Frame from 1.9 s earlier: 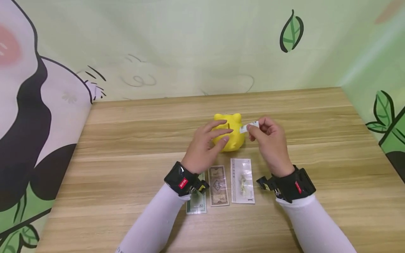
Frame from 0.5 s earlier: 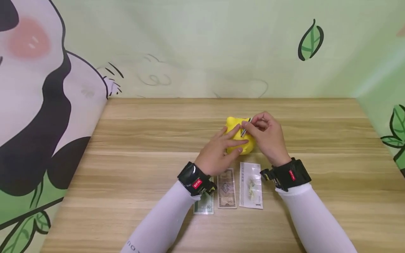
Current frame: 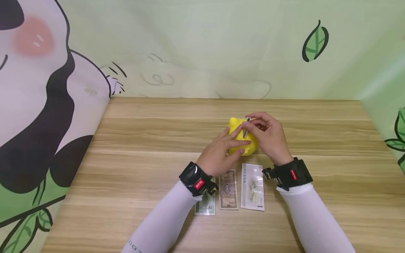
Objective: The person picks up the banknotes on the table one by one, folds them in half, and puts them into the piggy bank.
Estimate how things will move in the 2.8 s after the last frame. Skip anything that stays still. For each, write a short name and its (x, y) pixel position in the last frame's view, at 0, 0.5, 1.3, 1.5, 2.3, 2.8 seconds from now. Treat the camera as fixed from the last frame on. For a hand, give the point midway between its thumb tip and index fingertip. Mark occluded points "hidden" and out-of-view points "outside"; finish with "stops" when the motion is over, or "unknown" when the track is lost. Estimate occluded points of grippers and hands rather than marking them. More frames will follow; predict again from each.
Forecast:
right hand: (240, 121) (237, 128) (237, 133) (239, 132) (240, 130) unknown

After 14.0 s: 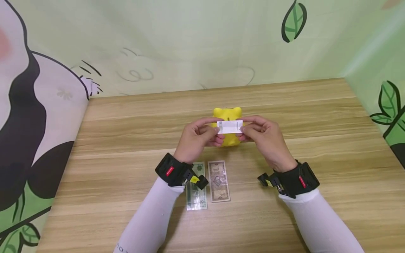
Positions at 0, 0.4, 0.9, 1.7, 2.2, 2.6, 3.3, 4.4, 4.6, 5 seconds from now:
white 1 banknote: (230, 126) (230, 129) (231, 129) (228, 133) (229, 135) (230, 136) (229, 135) stops
left hand: (217, 126) (217, 128) (219, 129) (223, 135) (223, 139) (225, 137) (222, 135) (225, 135) (223, 132) (222, 132)
right hand: (236, 125) (235, 126) (233, 127) (227, 133) (227, 134) (229, 134) stops

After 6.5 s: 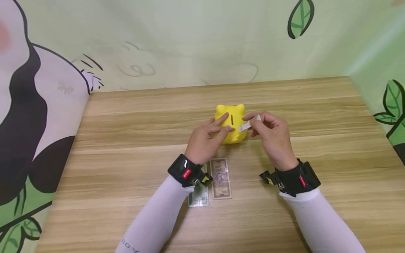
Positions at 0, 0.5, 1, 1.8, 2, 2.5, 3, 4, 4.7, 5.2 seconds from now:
white 1 banknote: (250, 123) (244, 118) (236, 114) (231, 116) hidden hidden hidden hidden hidden hidden
left hand: (227, 127) (226, 128) (225, 129) (224, 131) (224, 131) (224, 132) (224, 132) (225, 131) (215, 130) (178, 157)
right hand: (246, 125) (240, 119) (231, 109) (224, 117) (226, 114) (226, 120) (227, 124) (228, 121) (232, 122) (221, 156)

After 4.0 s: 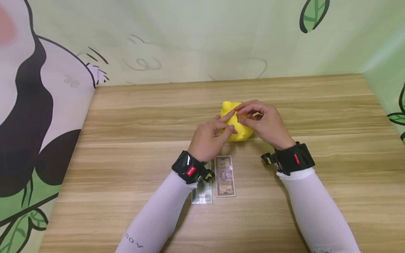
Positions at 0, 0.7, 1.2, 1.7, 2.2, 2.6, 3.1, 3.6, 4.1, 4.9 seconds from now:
green 20 banknote: (202, 188) (202, 188) (202, 188) (202, 188) (202, 188) (204, 179) (209, 177) (236, 152) (248, 127) (246, 127)
left hand: (230, 129) (220, 128) (183, 154) (179, 166) (182, 168) (185, 169) (190, 167) (217, 146) (230, 128) (230, 123)
right hand: (234, 119) (238, 120) (226, 154) (218, 163) (217, 164) (218, 164) (220, 163) (234, 146) (245, 126) (245, 123)

